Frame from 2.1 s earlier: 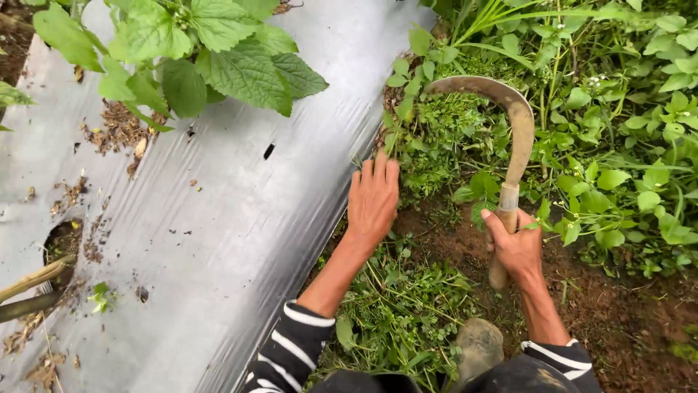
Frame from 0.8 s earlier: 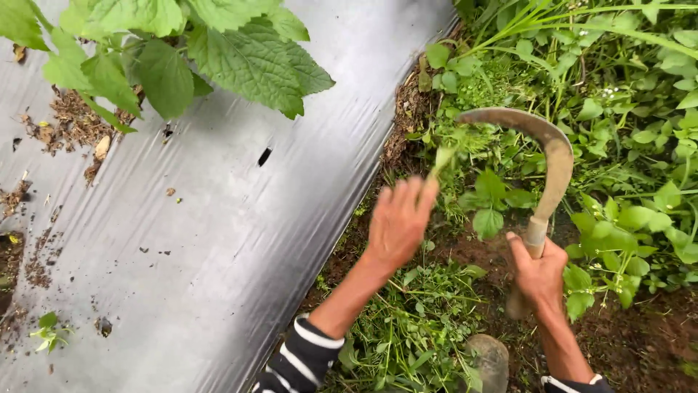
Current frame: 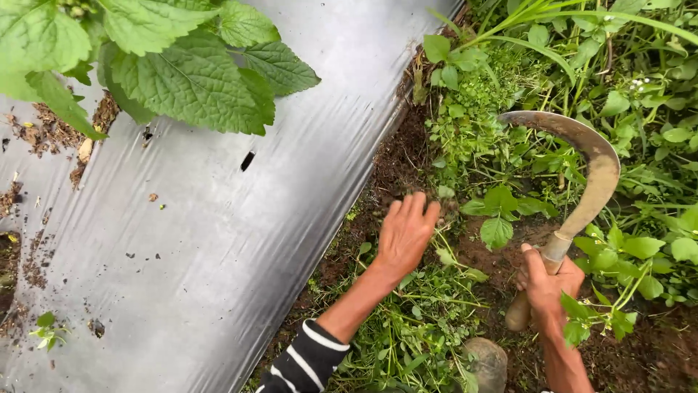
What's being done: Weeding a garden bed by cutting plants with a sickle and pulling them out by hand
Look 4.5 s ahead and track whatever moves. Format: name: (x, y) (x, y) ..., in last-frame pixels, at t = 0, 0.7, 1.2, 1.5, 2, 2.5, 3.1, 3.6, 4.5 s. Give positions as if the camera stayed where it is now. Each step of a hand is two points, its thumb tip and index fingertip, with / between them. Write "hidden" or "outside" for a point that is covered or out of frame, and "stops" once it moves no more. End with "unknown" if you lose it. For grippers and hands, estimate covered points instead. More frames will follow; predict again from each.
curved sickle with wooden handle: (581, 214) (581, 223) (575, 228) (578, 227) (578, 233) (575, 234) (577, 235) (579, 238) (581, 240)
left hand: (417, 213)/(428, 208) (413, 232)/(415, 223) (416, 179)/(423, 180) (424, 214)/(433, 206) (424, 226)/(437, 217) (386, 206)/(395, 191) (435, 193)/(465, 171) (417, 272)/(421, 281) (410, 236)/(411, 228)
right hand: (526, 250)/(529, 265) (529, 257)/(531, 272) (525, 260)/(527, 275) (525, 260)/(527, 275) (526, 263)/(530, 280) (526, 263)/(529, 279) (529, 263)/(531, 279) (531, 264)/(534, 279) (531, 267)/(536, 289)

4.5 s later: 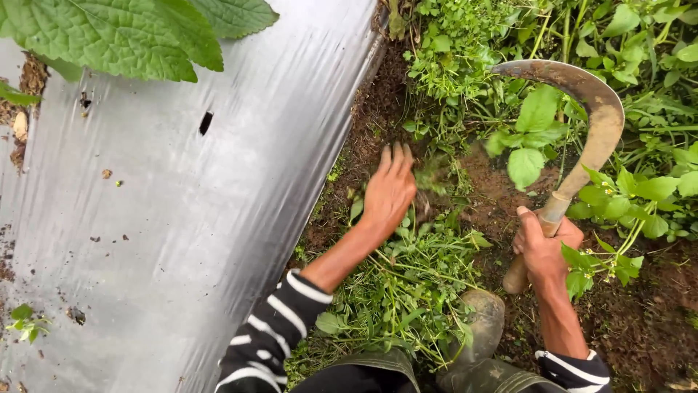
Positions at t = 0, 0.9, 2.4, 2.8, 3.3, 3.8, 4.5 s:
curved sickle with wooden handle: (576, 178) (583, 180) (550, 184) (553, 217) (584, 228) (628, 239) outside
small broad-leaved weed: (527, 136) (527, 136) (527, 136) (485, 150) (482, 200) hidden hidden
left hand: (396, 191)/(396, 184) (384, 221)/(399, 214) (406, 227)/(454, 167) (451, 201)/(452, 140) (428, 212)/(436, 190) (415, 227)/(400, 181) (498, 244)/(486, 237)
right hand: (523, 211)/(528, 234) (526, 210)/(533, 232) (508, 224)/(509, 236) (517, 256)/(516, 268) (535, 262)/(537, 275) (563, 286)/(566, 294) (647, 306)/(639, 311)

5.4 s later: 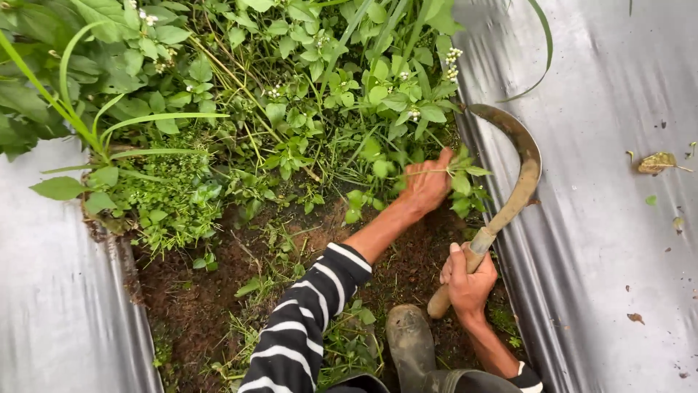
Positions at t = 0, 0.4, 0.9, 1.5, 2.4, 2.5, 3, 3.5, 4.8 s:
curved sickle with wooden handle: (506, 212) (453, 231) (485, 228) (468, 220) (518, 198) (507, 199) (449, 227) (469, 207) (465, 222)
left hand: (443, 176)/(445, 161) (389, 199)/(381, 198) (403, 215)/(403, 213) (403, 220)/(404, 217) (433, 125)/(457, 95) (436, 115)/(452, 88) (364, 208)/(373, 209) (375, 206)/(380, 206) (398, 185)/(396, 181)
right hand: (454, 247)/(453, 255) (436, 275)/(437, 280) (446, 267)/(447, 265) (440, 265)/(441, 265) (461, 236)/(467, 246) (456, 238)/(462, 247) (433, 269)/(434, 271) (437, 247)/(438, 248) (439, 265)/(440, 269)

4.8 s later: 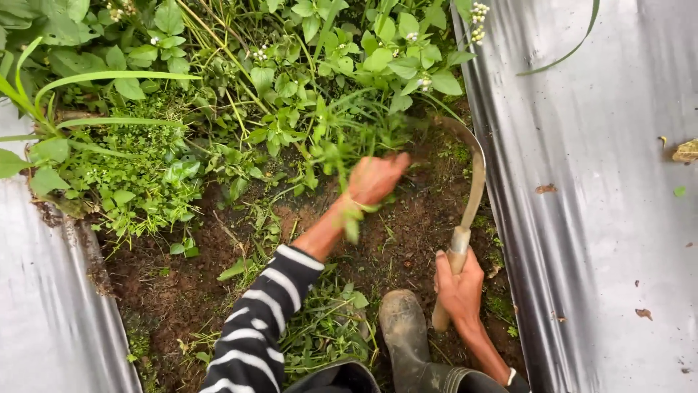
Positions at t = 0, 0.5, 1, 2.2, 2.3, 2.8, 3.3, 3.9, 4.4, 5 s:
curved sickle with wooden handle: (470, 210) (465, 193) (469, 200) (424, 211) (449, 209) (428, 189) (428, 204) (427, 203) (458, 213) (455, 215)
left hand: (398, 167)/(396, 162) (405, 144)/(412, 120) (378, 149)/(378, 145) (337, 212)/(349, 208) (337, 219)/(352, 219) (373, 241)/(372, 217) (365, 166)/(357, 168) (351, 177)/(356, 172) (364, 233)/(362, 236) (376, 240)/(386, 226)
right hand: (440, 254)/(441, 258) (435, 238)/(434, 241) (438, 242)/(436, 244) (413, 253)/(412, 259) (423, 256)/(423, 262) (417, 237)/(416, 241) (418, 253)/(417, 257) (421, 255)/(421, 262) (436, 265)/(435, 269) (435, 264)/(435, 267)

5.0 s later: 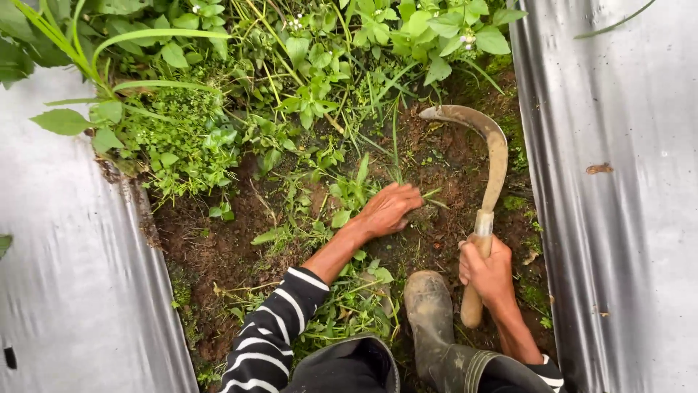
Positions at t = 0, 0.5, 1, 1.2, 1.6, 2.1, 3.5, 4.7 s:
curved sickle with wooden handle: (491, 195) (499, 168) (507, 134) (502, 124) (446, 100) (504, 106) (504, 109) (471, 80)
leafy weed with white flower clusters: (447, 27) (447, 27) (447, 27) (447, 27) outside outside (326, 21) (324, 25)
left hand: (405, 219)/(417, 206) (347, 189)/(355, 176) (432, 160)/(434, 155) (448, 124)/(469, 101) (424, 72)/(461, 47) (422, 58)/(432, 14) (428, 29)/(419, 45) (423, 60)/(405, 70)
right hand: (465, 246)/(465, 249) (467, 217)/(469, 225) (474, 190)/(477, 192) (473, 181)/(473, 185) (429, 126)/(428, 128) (449, 153)/(453, 161) (454, 158)/(456, 161) (446, 140)/(446, 143)

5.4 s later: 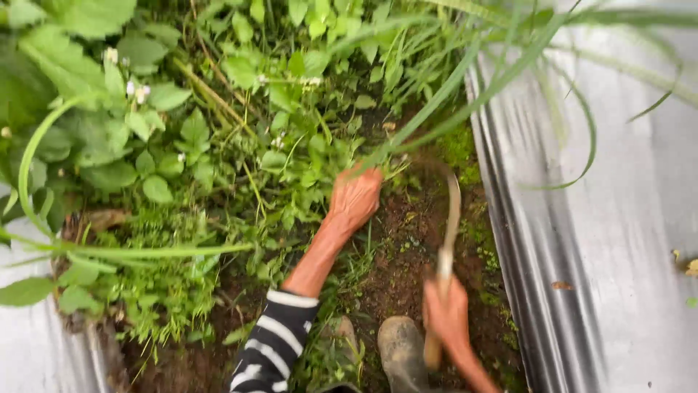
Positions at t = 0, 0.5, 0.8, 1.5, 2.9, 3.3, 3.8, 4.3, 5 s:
curved sickle with wooden handle: (450, 231) (496, 238) (489, 242) (481, 222) (450, 234) (457, 240) (453, 214) (455, 202) (456, 213)
leafy weed with white flower clusters: (300, 131) (308, 133) (302, 142) (322, 148) (301, 141) (301, 154) (294, 158) stops
left hand: (367, 173)/(374, 174) (365, 198)/(370, 193) (369, 235)/(374, 230) (415, 180)/(409, 189) (367, 190)/(366, 199) (340, 229)/(342, 242) (372, 224)/(395, 201) (372, 219)/(390, 208) (366, 219)/(376, 216)
right hand: (430, 274)/(431, 278) (447, 275)/(451, 281) (446, 285)/(445, 288) (441, 269)/(444, 275) (430, 275)/(429, 281) (431, 289)/(430, 291) (429, 270)/(428, 278) (427, 254)/(426, 258) (422, 261)/(419, 265)

